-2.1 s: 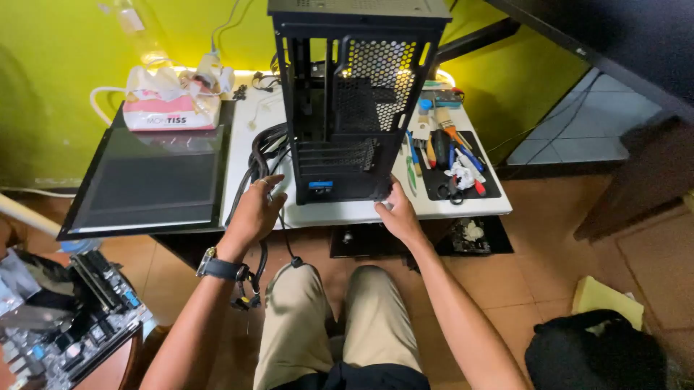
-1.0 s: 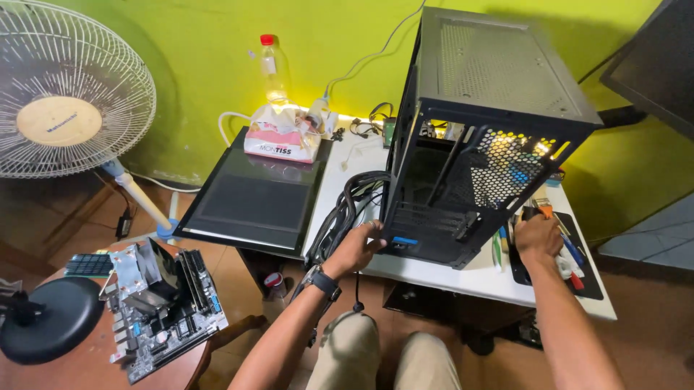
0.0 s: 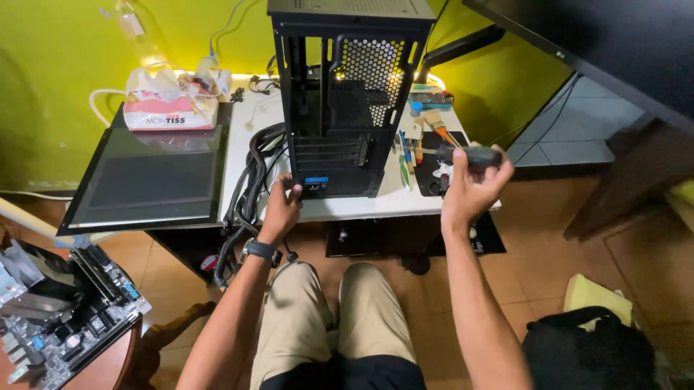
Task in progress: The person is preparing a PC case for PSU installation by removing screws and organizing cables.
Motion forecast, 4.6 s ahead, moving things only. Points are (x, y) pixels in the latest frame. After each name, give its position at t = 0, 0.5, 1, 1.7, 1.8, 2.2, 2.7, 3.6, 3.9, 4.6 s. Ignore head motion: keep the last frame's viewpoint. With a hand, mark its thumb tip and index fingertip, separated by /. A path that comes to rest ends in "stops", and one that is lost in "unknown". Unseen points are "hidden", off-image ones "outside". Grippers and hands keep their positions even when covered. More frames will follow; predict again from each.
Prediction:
black and green screwdriver: (461, 156) (370, 185) (236, 175) (228, 155) (230, 154) (232, 150) (230, 149) (239, 162) (241, 164) (237, 158)
pile of small black screws: (237, 94) (237, 94) (237, 94) (237, 94) (237, 94) hidden hidden (251, 114) (244, 120) (244, 120)
left hand: (299, 186)/(295, 178) (276, 179)/(276, 169) (231, 147)/(235, 145) (254, 109)/(251, 103) (256, 105)/(247, 96) (253, 89)/(241, 83) (249, 104)/(250, 104) (256, 131)/(250, 116) (252, 135)/(247, 129) (247, 110)/(246, 100)
right hand: (456, 149)/(495, 148) (374, 183)/(390, 158) (236, 174)/(245, 155) (233, 171)/(239, 157) (235, 173)/(239, 157) (236, 175)/(241, 157) stops

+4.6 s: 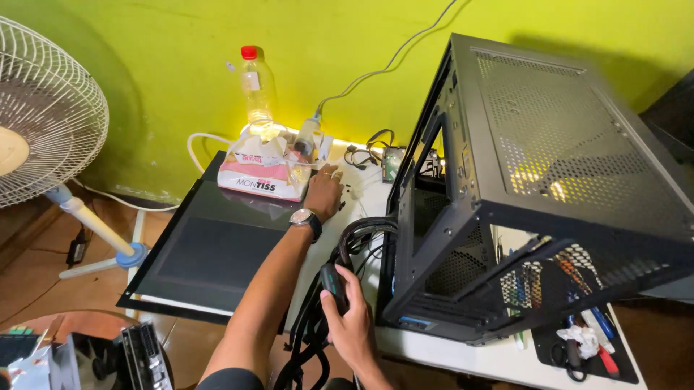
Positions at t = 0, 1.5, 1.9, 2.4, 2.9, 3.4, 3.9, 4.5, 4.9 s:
black and green screwdriver: (336, 290) (333, 220) (348, 227) (351, 229) (352, 233) (352, 230) (351, 232) (349, 230) (335, 230)
left hand: (340, 185)/(341, 173) (332, 180)/(334, 179) (331, 177)/(330, 179) (330, 187)/(335, 191) (321, 184)/(326, 177) (325, 188)/(333, 188) (334, 205)/(335, 200) (343, 197)/(342, 196) (327, 220)/(329, 209)
right hand: (326, 291)/(332, 268) (329, 223)/(350, 207) (348, 225)/(363, 210) (353, 226)/(363, 211) (355, 230)/(363, 214) (353, 228)/(362, 211) (352, 230)/(361, 214) (349, 229)/(363, 215) (321, 241)/(358, 202)

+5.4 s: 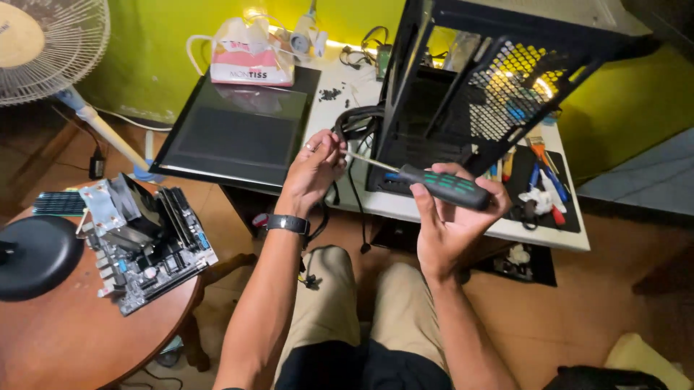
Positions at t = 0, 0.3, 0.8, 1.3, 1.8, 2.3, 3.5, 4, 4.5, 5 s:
black and green screwdriver: (425, 180) (463, 219) (478, 238) (430, 246) (396, 273) (394, 268) (395, 260) (394, 256) (399, 258) (390, 253)
small screw: (343, 151) (367, 162) (384, 179) (377, 178) (396, 186) (399, 182) (398, 176) (402, 180) stops
left hand: (330, 138)/(333, 133) (364, 163)/(366, 156) (383, 183)/(381, 176) (376, 177)/(377, 173) (394, 188)/(399, 188) (399, 179)/(401, 185) (397, 176)/(398, 179) (397, 187)/(407, 187) (397, 191)/(402, 189) (395, 199)/(405, 195)
right hand: (420, 184)/(483, 179) (469, 223)/(521, 235) (494, 244)/(535, 254) (441, 263)/(449, 252) (399, 284)/(383, 277) (395, 279)/(382, 269) (399, 270)/(385, 261) (394, 273)/(390, 253) (399, 269)/(385, 256) (389, 274)/(384, 255)

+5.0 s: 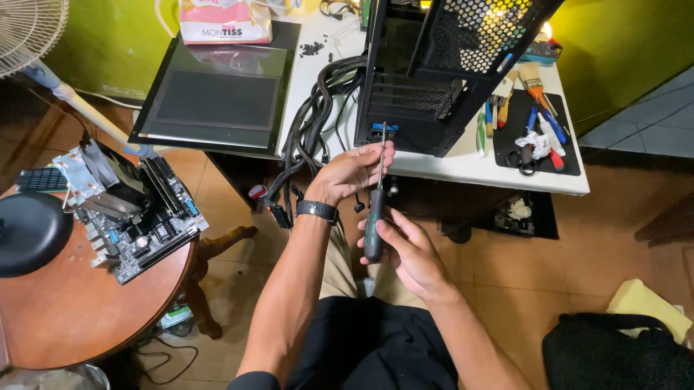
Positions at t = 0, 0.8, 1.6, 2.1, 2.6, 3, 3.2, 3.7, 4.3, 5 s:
left hand: (382, 149)/(393, 144) (384, 150)/(392, 146) (386, 151)/(391, 151) (387, 151)/(398, 150) (391, 146)/(393, 150) (390, 158)/(395, 159) (394, 157)/(397, 158) (373, 128)/(363, 81) (372, 121)/(362, 112) (371, 125)/(362, 113)
right hand: (377, 221)/(372, 205) (374, 219)/(362, 217) (377, 222)/(365, 212) (370, 229)/(364, 213) (373, 229)/(369, 209) (370, 223)/(365, 207) (375, 217)/(372, 203) (370, 210)/(369, 206) (377, 205)/(363, 203) (394, 195)/(371, 195)

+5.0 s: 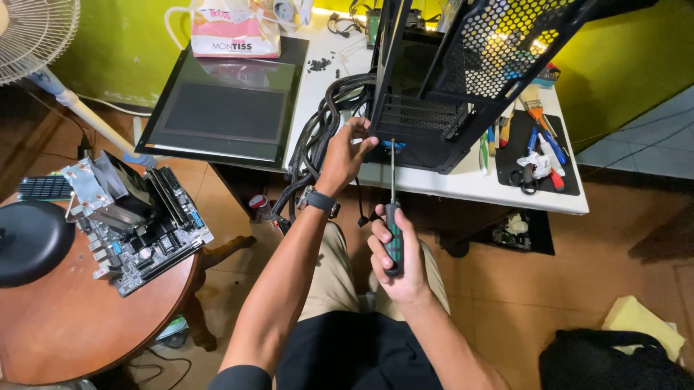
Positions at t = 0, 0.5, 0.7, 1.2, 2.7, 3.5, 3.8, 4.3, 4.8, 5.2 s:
black and green screwdriver: (394, 216) (384, 213) (390, 214) (388, 214) (384, 215) (323, 154) (319, 140) stops
left hand: (376, 140)/(368, 127) (376, 141)/(373, 132) (376, 140)/(374, 131) (375, 139)/(374, 131) (375, 139)/(374, 129) (303, 93)/(305, 90) (305, 81)/(304, 76) (325, 71)/(324, 72) (321, 63)/(317, 55) (318, 61)/(317, 53)
right hand: (399, 210)/(376, 210) (387, 200)/(366, 201) (398, 203)/(371, 199) (398, 200)/(376, 189) (396, 198)/(371, 191) (321, 141)/(311, 141) (318, 125)/(308, 127) stops

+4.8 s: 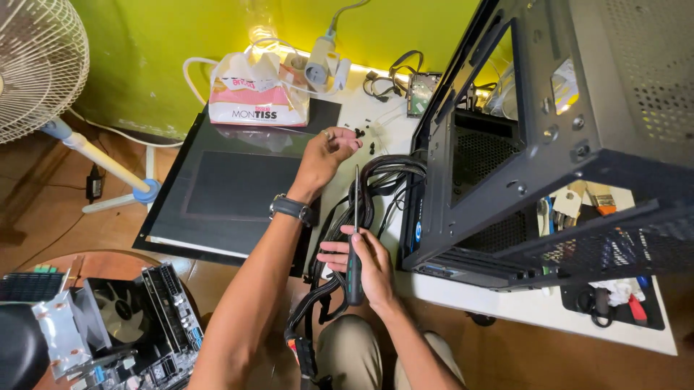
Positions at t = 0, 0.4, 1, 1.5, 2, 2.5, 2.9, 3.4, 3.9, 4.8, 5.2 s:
black and green screwdriver: (355, 245) (357, 243) (365, 281) (411, 366) (387, 325) (372, 300) (370, 295) (377, 301) (404, 332) outside outside
small screw: hidden hidden hidden hidden hidden hidden hidden (361, 125) (382, 211) (448, 304) (431, 300)
left hand: (359, 146)/(355, 136) (357, 150)/(356, 138) (343, 201)/(342, 190) (388, 266)/(386, 261) (353, 183)/(359, 183) (361, 147)/(368, 137) (353, 127)/(355, 126) (357, 121)/(359, 123) (375, 213)/(379, 206) (442, 304)/(449, 302) (424, 299)/(433, 299)
right hand: (356, 235)/(340, 227) (358, 234)/(342, 226) (361, 280)/(352, 259) (402, 369)/(390, 343) (379, 325)/(370, 305) (365, 302)/(356, 288) (361, 297)/(352, 282) (369, 303)/(360, 286) (397, 336)/(385, 308) outside/(440, 386) outside/(417, 382)

